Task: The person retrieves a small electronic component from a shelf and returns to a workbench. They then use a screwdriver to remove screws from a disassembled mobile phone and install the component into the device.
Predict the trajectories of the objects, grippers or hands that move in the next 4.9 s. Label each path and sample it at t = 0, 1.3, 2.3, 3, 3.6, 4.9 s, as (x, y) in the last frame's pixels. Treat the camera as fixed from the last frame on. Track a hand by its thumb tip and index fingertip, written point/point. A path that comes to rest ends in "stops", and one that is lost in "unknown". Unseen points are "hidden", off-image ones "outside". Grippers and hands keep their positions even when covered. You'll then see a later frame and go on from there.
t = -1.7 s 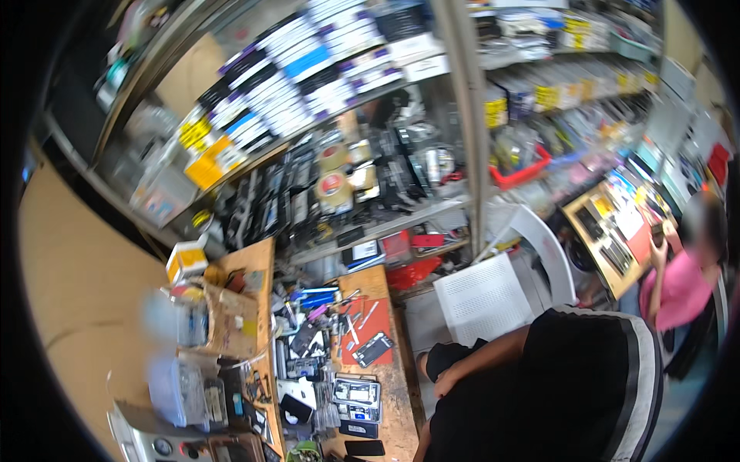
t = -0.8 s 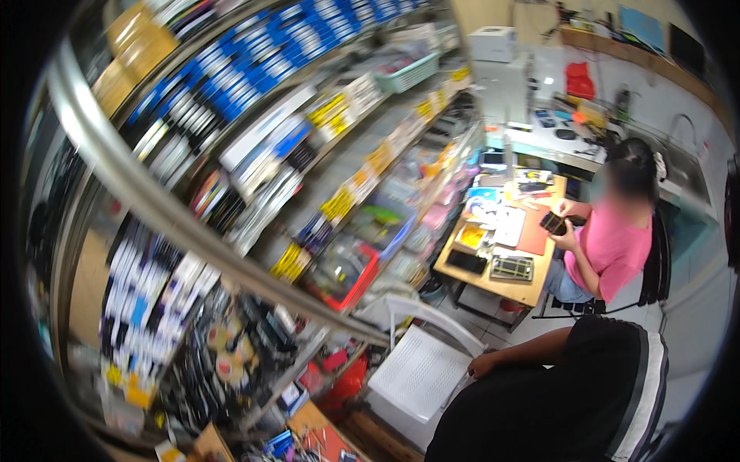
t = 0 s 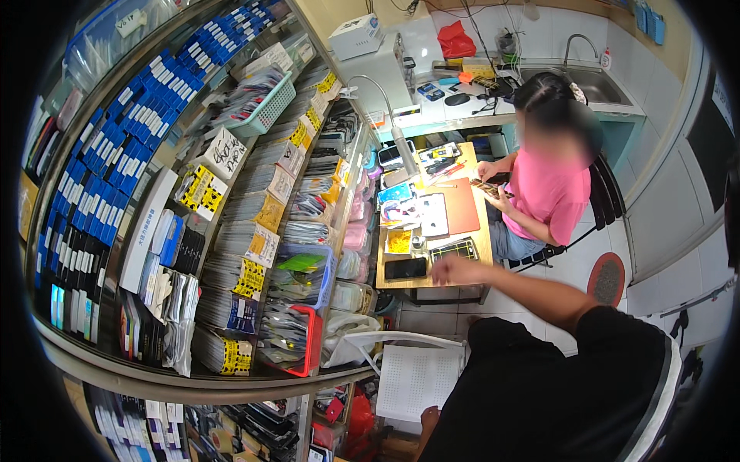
clear plastic container: hidden (315, 57) (470, 283) (444, 263) (449, 261) (449, 253)
clear plastic lid: hidden (314, 54) (473, 278) (450, 277) (443, 226) (446, 215)
bundle of spare-part packets: hidden hidden (473, 282) (452, 288) (464, 286) (450, 284)
left hand: (434, 405)/(436, 403) (428, 408)/(430, 408) (394, 376)/(394, 371) (476, 314)/(459, 310) (465, 306)/(459, 306) (464, 304)/(462, 304)
right hand: (433, 278)/(429, 281) (319, 22)/(328, 32) (504, 283)/(504, 276) (483, 304)/(451, 268) (457, 248)/(450, 222) (467, 289)/(462, 277)

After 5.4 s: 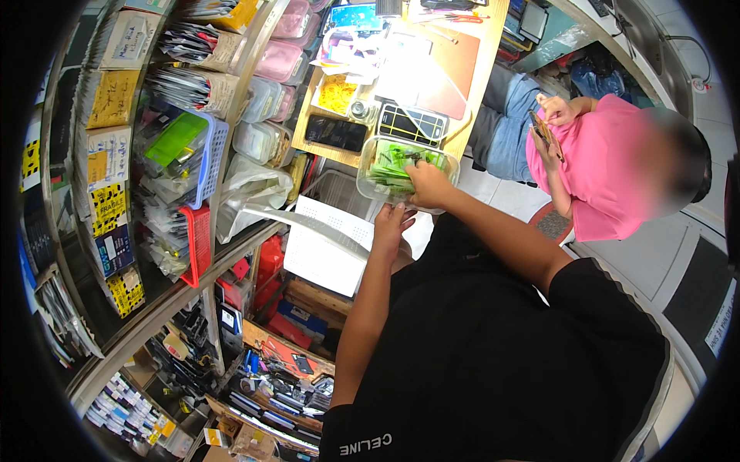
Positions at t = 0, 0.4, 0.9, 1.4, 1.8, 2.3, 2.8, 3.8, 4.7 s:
clear plastic container: (404, 176) (402, 181) (439, 207) stops
bundle of spare-part packets: (399, 169) (411, 158) (358, 188) (352, 204) (357, 202) (341, 233) (361, 223) (343, 204) (347, 235)
bright green packet: hidden hidden hidden hidden hidden hidden hidden (362, 183) (398, 178)
left hand: (401, 203)/(403, 198) (396, 213)/(394, 202) (381, 216)/(386, 183) (354, 238)/(359, 194) (362, 229)/(374, 206) (346, 255)/(364, 233) (373, 240)/(378, 216) (355, 231)/(343, 198) (351, 247)/(339, 229)
right hand: (412, 194)/(410, 178) (429, 172)/(426, 154) (394, 243)/(386, 197) (387, 206)/(395, 188) (389, 199)/(390, 193) (426, 177)/(429, 168) (388, 275)/(373, 224) (390, 193)/(389, 182) (417, 182)/(413, 168)

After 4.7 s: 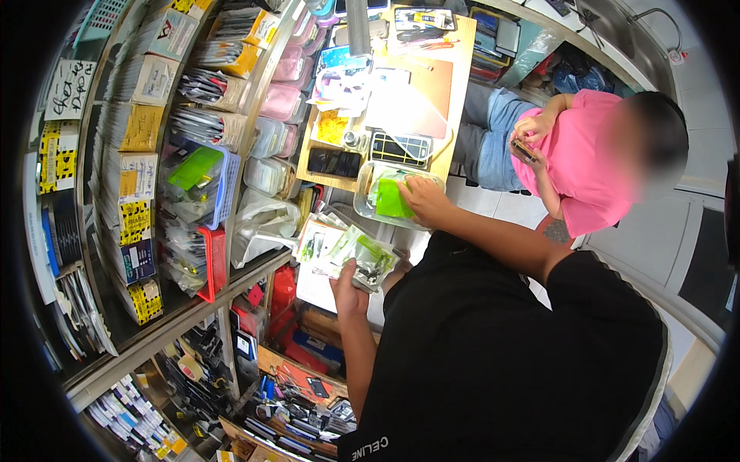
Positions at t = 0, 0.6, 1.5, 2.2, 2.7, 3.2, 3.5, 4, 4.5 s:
bundle of spare-part packets: (349, 252) (351, 247) (348, 232) (356, 227) (363, 232) (365, 220) (363, 226) (358, 229) (361, 242)
bright green packet: (393, 198) (403, 112) (391, 109) stops
white flex-cable packet: hidden hidden hidden hidden hidden hidden (378, 227) (380, 207) (405, 194)
left hand: (353, 261)/(343, 247) (355, 258)/(347, 244) (356, 237)/(349, 225) (365, 234)/(358, 223) (370, 239)/(365, 228) (370, 233)/(367, 223) (367, 236)/(363, 226) (365, 236)/(362, 229) (363, 245)/(359, 238)
right hand: (411, 201)/(405, 187) (424, 117)/(425, 114) (404, 182)/(409, 173) (406, 183)/(405, 185) (423, 165)/(422, 162) (394, 214)/(400, 214) (406, 180)/(407, 176) (399, 209)/(401, 203) (410, 234)/(415, 227)

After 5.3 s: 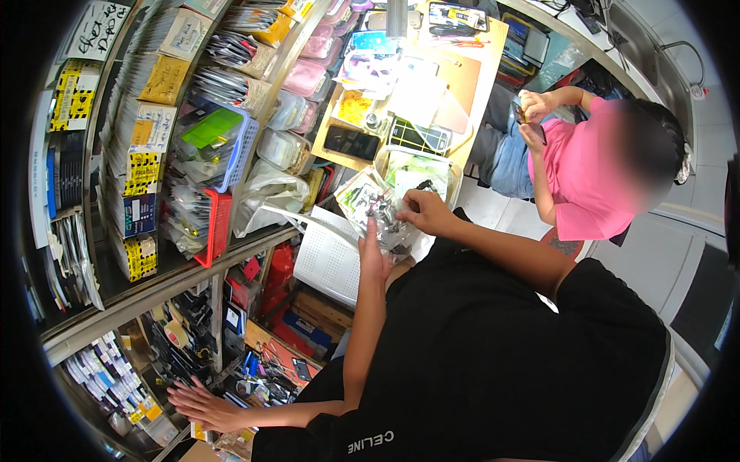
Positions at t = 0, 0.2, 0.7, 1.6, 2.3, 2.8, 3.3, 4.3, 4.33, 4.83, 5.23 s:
bundle of spare-part packets: (372, 208) (370, 209) (366, 209) (369, 204) (372, 204) (377, 205) (380, 200) (367, 295) (362, 300) (366, 304) (366, 307)
left hand: (376, 219)/(378, 212) (371, 220)/(373, 217) (375, 220)/(373, 216) (376, 217)/(372, 210) (381, 216)/(379, 209) (382, 215)/(380, 208) (392, 216)/(391, 206) (385, 304)/(373, 293) (383, 307)/(370, 296) stops
right hand: (398, 214)/(408, 213) (400, 213)/(403, 212) (410, 194)/(408, 194) (400, 201)/(402, 200) (392, 216)/(401, 200) (394, 213)/(405, 205) (391, 201)/(384, 190) (378, 298)/(361, 283) (376, 302)/(358, 288) (378, 310)/(360, 296) (378, 312)/(358, 298)

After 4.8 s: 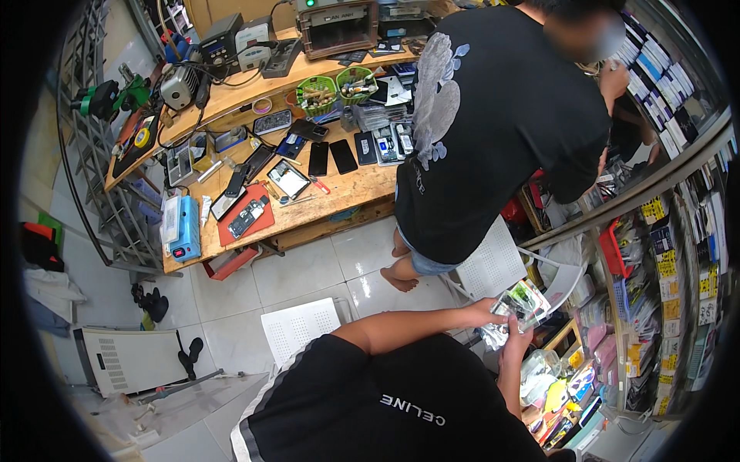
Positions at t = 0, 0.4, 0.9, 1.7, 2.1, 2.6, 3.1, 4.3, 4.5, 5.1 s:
bundle of spare-part packets: (518, 308) (518, 308) (515, 309) (518, 312) (528, 309) (548, 320) (563, 328) (543, 330) (538, 333) (558, 350)
left hand: (507, 320)/(511, 312) (508, 319)/(511, 311) (506, 321)/(511, 312) (507, 323)/(509, 318) (522, 320)/(522, 314) (542, 327)/(532, 322) (556, 330)/(552, 329) (541, 334)/(540, 334) (536, 337)/(535, 337) (555, 354)/(555, 350)
right hand: (513, 317)/(524, 308) (513, 316)/(525, 307) (512, 316)/(522, 307) (514, 319)/(523, 311) (525, 316)/(531, 310) (548, 326)/(550, 319) (557, 335)/(560, 331) (533, 382)/(534, 385) (534, 387)/(533, 388) (550, 370)/(542, 369)

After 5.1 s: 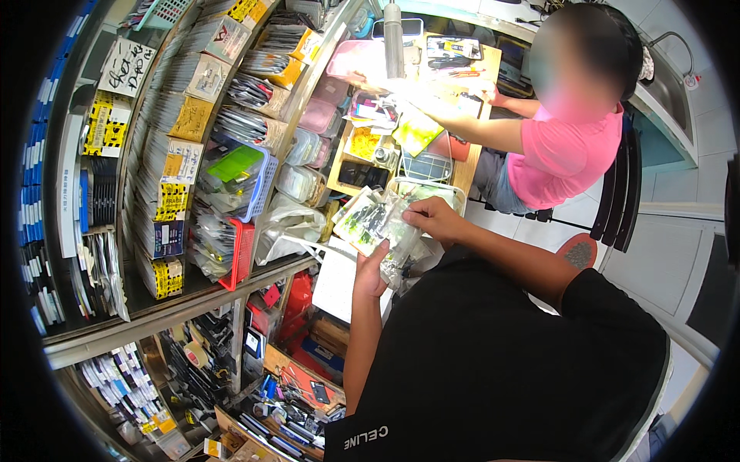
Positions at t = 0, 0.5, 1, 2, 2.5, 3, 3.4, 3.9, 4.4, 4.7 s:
bundle of spare-part packets: (377, 231) (369, 238) (368, 242) (371, 247) (383, 238) (376, 246) (376, 241) (368, 243) (376, 241) (378, 235)
left hand: (386, 242)/(380, 224) (383, 248)/(377, 232) (371, 247)/(372, 236) (374, 252)/(371, 240) (391, 253)/(388, 239) (379, 253)/(382, 244) (378, 247)/(383, 238) (374, 248)/(375, 238) (382, 249)/(384, 239) (384, 245)/(385, 234)
right hand: (405, 218)/(411, 224) (412, 210)/(413, 215) (424, 203)/(421, 189) (423, 199)/(424, 196) (405, 231)/(414, 230) (422, 191)/(428, 190) (405, 236)/(414, 235) (423, 194)/(421, 193) (419, 199)/(421, 198) (404, 223)/(404, 222)

